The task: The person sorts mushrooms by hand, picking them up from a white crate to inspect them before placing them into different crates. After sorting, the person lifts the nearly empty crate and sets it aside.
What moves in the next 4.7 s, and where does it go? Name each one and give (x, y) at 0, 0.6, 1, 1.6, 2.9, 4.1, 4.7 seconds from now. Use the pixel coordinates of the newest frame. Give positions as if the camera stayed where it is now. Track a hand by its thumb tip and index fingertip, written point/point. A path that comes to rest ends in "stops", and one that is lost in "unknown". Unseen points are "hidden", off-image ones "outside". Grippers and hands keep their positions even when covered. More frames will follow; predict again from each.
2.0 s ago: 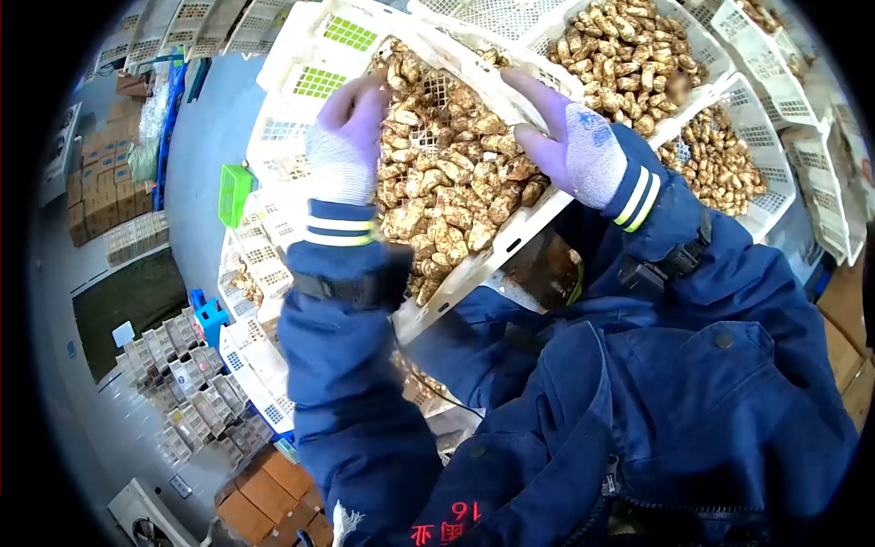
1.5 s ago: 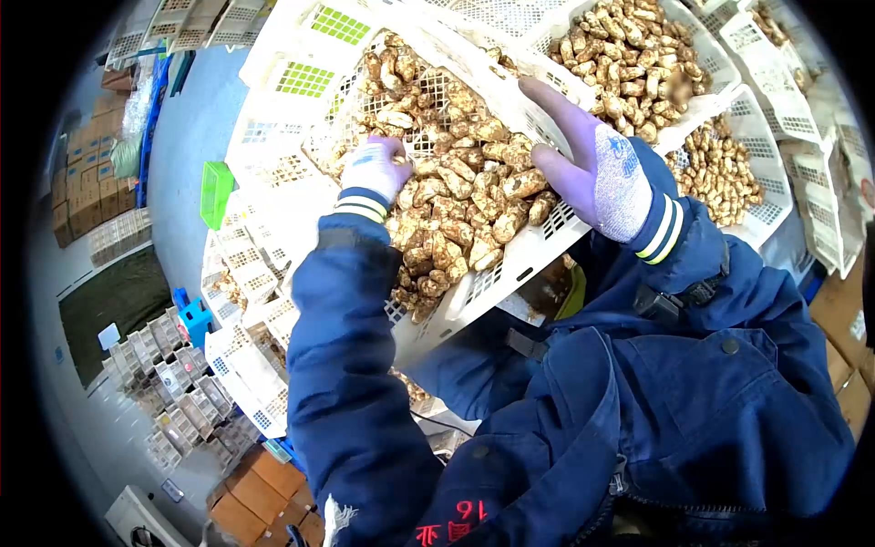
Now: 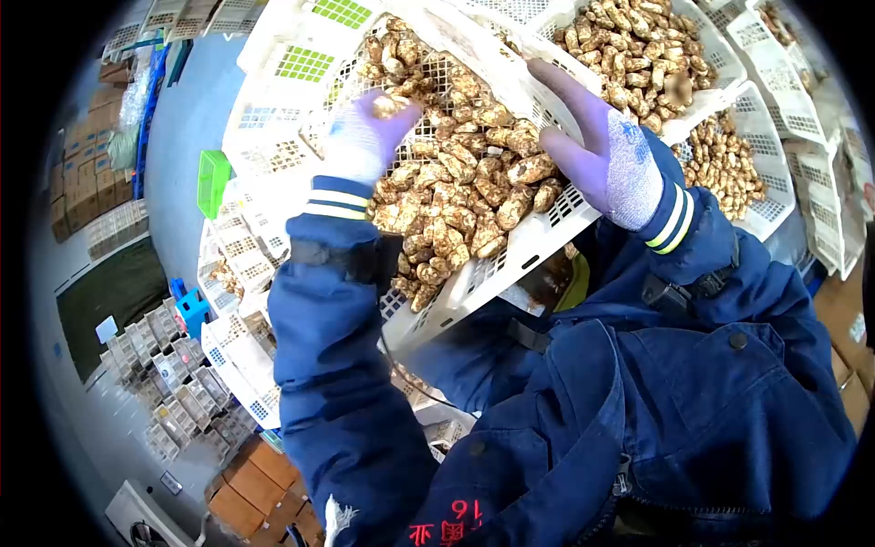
white plastic crate of mushrooms: (440, 161) (439, 160) (442, 157) (446, 153) (442, 154) (507, 185) (515, 163)
handful of small mushrooms: (390, 107) (326, 163) (402, 130) hidden hidden hidden hidden
handful of large mushrooms: hidden hidden hidden (464, 157) (448, 135) (605, 104) hidden
left hand: (409, 107)/(399, 107) (300, 164)/(310, 106) (438, 144)/(414, 135) (494, 179)/(499, 171) (469, 150)/(441, 130) (628, 97)/(615, 41) (474, 143)/(472, 110)
right hand: (551, 135)/(543, 66) (556, 136)/(540, 70) (561, 138)/(543, 71) (554, 136)/(543, 67) (556, 133)/(537, 64) (583, 152)/(565, 86) (564, 146)/(555, 88)

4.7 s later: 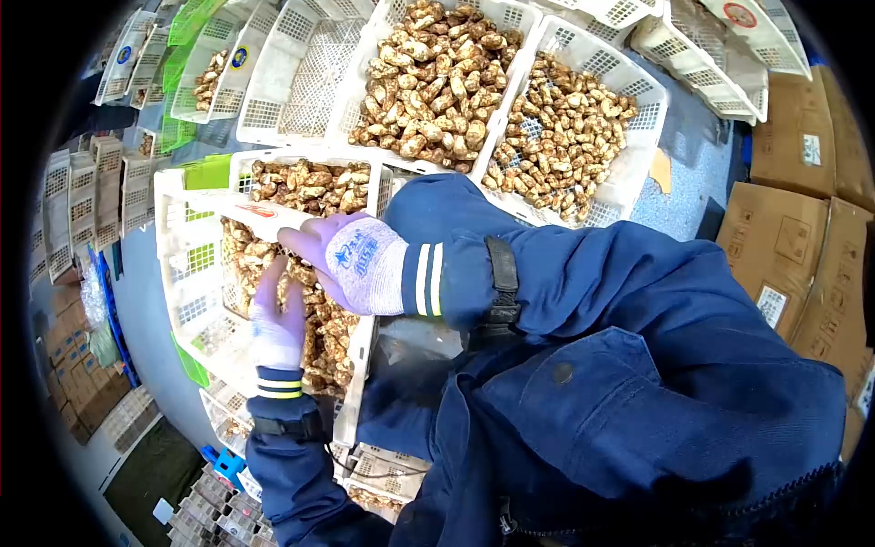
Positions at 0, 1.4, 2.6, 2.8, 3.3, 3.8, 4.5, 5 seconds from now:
white plastic crate of mushrooms: (294, 308) (269, 328) (276, 329) (281, 326) (280, 319) (277, 316) (269, 313) (269, 311)
pair of pale brown mushrooms: hidden hidden (278, 331) (260, 338) hidden hidden hidden hidden
left hand: (296, 286)/(284, 263) (239, 316)/(250, 286) (252, 326)/(267, 290) (233, 327)/(244, 300) (326, 294)/(315, 276) (271, 314)/(281, 298) (348, 258)/(336, 234) (341, 291)/(337, 282)

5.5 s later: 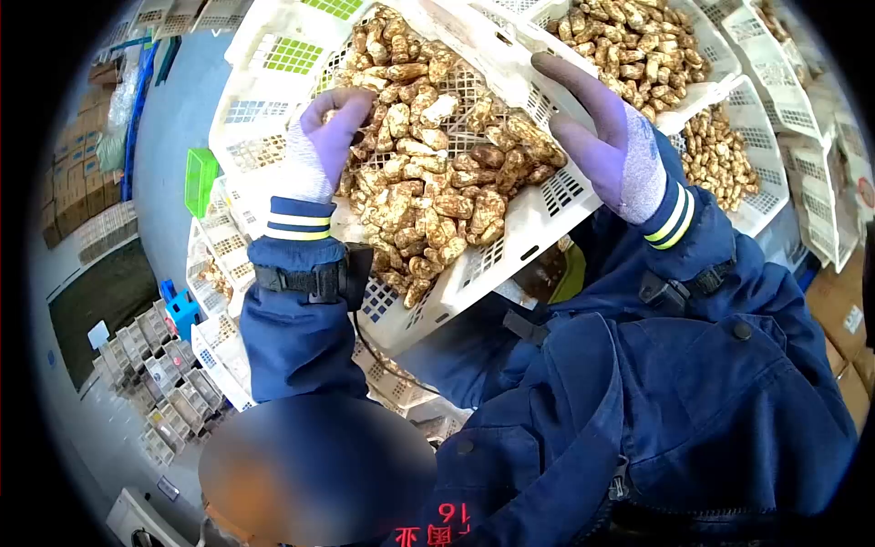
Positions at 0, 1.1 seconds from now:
left hand: (358, 100)/(368, 98) (357, 115)/(347, 101)

